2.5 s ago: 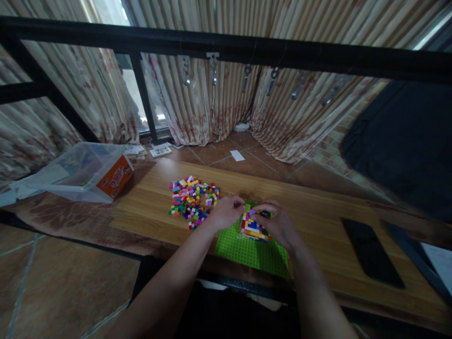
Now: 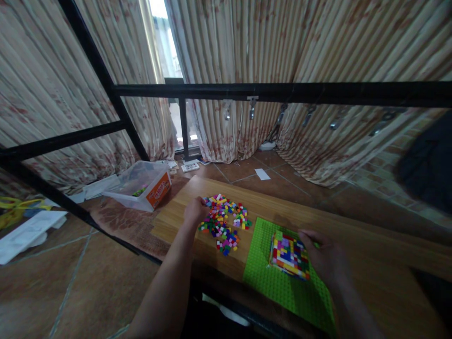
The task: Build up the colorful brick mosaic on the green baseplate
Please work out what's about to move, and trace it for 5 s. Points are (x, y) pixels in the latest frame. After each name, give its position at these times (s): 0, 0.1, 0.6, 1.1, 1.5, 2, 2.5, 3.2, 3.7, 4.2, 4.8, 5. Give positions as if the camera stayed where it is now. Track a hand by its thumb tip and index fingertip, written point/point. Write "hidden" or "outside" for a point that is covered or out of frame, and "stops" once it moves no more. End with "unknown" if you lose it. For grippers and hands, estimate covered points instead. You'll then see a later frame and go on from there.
left hand: (207, 210)/(206, 207) (207, 209)/(207, 207) (211, 204)/(208, 206) (214, 199)/(213, 200) (285, 228)/(286, 234) (279, 221)/(284, 226) (283, 231)/(286, 236) (282, 227)/(284, 235) (230, 203)/(235, 204) (232, 216)/(237, 214) (236, 211)/(242, 209) (236, 210)/(241, 210)
right hand: (301, 234)/(297, 234) (301, 233)/(297, 234) (305, 232)/(299, 233) (307, 230)/(301, 230) (291, 236)/(283, 226) (293, 237)/(287, 234) (290, 234)/(284, 233) (293, 232)/(289, 230) (313, 230)/(305, 231) (304, 232)/(299, 234) stops

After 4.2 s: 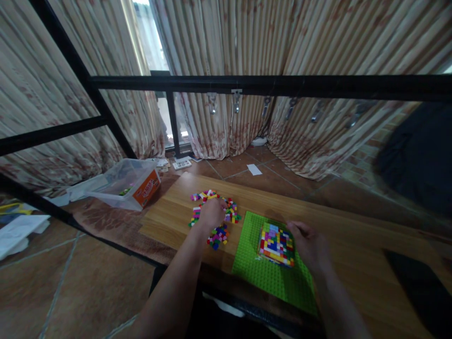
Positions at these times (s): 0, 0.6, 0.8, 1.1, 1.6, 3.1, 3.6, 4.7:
small dark brick: hidden hidden hidden hidden (274, 221) (257, 216) (258, 218) (275, 227)
left hand: (221, 211)/(227, 209) (225, 207)/(232, 205) (226, 205)/(231, 206) (258, 213)/(259, 210) (275, 230)/(275, 219) (256, 220)/(261, 217) (258, 223)/(263, 219) (268, 230)/(272, 219)
right hand: (289, 223)/(285, 225) (287, 224)/(283, 226) (288, 223)/(283, 225) (279, 219)/(274, 217) (277, 223)/(273, 225) (281, 228)/(281, 226) (276, 227)/(274, 227) (283, 231)/(278, 232)

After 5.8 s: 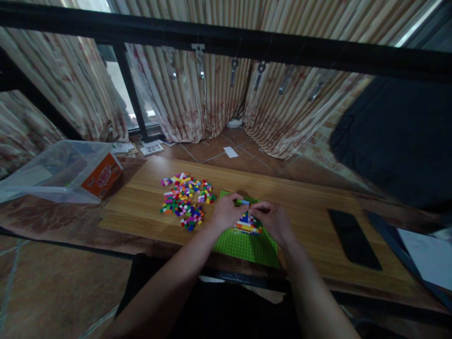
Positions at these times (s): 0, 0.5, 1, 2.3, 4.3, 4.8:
left hand: (247, 206)/(246, 203) (240, 202)/(240, 198) (172, 211)/(178, 210) (242, 213)/(243, 213) (242, 207)/(239, 201) (204, 187)/(209, 183)
right hand: (250, 210)/(250, 211) (251, 210)/(251, 210) (258, 205)/(256, 208) (247, 213)/(242, 211) (250, 210)/(252, 212) (269, 198)/(264, 202)

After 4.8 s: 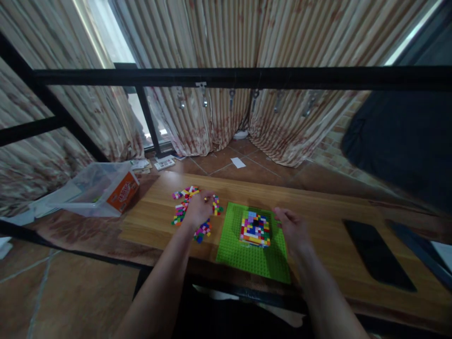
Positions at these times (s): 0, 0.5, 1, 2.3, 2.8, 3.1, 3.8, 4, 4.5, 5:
small white brick: hidden hidden hidden hidden hidden (245, 201) (253, 214) (252, 212) (243, 206) (244, 207)
left hand: (211, 199)/(217, 195) (183, 198)/(186, 193) (199, 195)/(197, 188) (189, 202)/(193, 194) (212, 205)/(216, 195) (245, 211)/(253, 197) (255, 209)/(255, 213) (255, 206)/(253, 211) (247, 200)/(243, 205) (245, 202)/(244, 206)
right hand: (275, 209)/(271, 213) (269, 213)/(267, 217) (266, 215)/(264, 218) (267, 214)/(266, 218) (267, 209)/(264, 214) (250, 209)/(249, 207) (254, 213)/(252, 212) (263, 209)/(261, 207) (264, 214)/(256, 215) (258, 214)/(253, 212)

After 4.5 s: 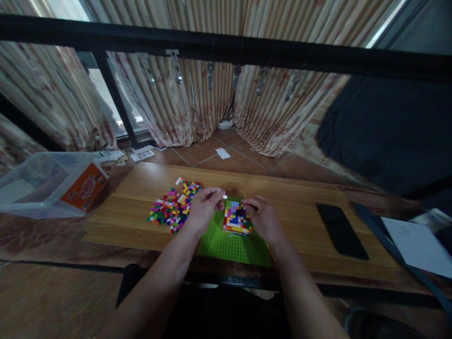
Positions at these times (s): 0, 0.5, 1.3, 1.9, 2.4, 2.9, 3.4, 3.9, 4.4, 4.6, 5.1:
small white brick: (225, 197) (225, 198) (225, 198) (229, 199) (235, 199) (236, 201) hidden hidden hidden hidden hidden
left hand: (228, 191)/(224, 196) (227, 193)/(226, 197) (227, 193)/(226, 197) (229, 196)/(229, 199) (237, 198)/(234, 198) (238, 201)/(238, 207) (227, 196)/(227, 200) (229, 197)/(228, 201) (231, 198)/(230, 203) (233, 199)/(230, 204) (237, 200)/(237, 203)
right hand: (245, 204)/(238, 205) (241, 204)/(235, 202) (239, 203)/(239, 200) (238, 205)/(240, 199) (237, 200)/(235, 200) (238, 203)/(236, 207) (248, 204)/(246, 208) (241, 205)/(240, 207) (239, 205)/(240, 208) (239, 206)/(239, 208) (242, 201)/(239, 199)

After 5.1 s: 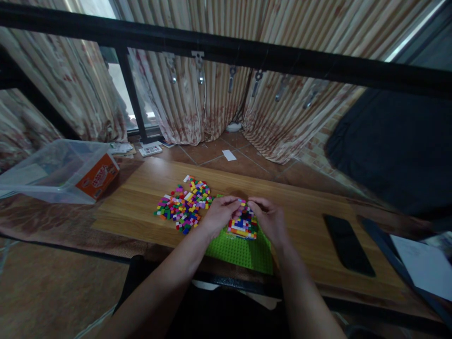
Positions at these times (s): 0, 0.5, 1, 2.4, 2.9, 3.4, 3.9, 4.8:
right hand: (249, 203)/(247, 201) (247, 203)/(246, 204) (246, 206)/(245, 209) (251, 210)/(248, 205) (250, 209)/(245, 201) (253, 206)/(253, 198) (247, 205)/(245, 207) (253, 209)/(249, 212)

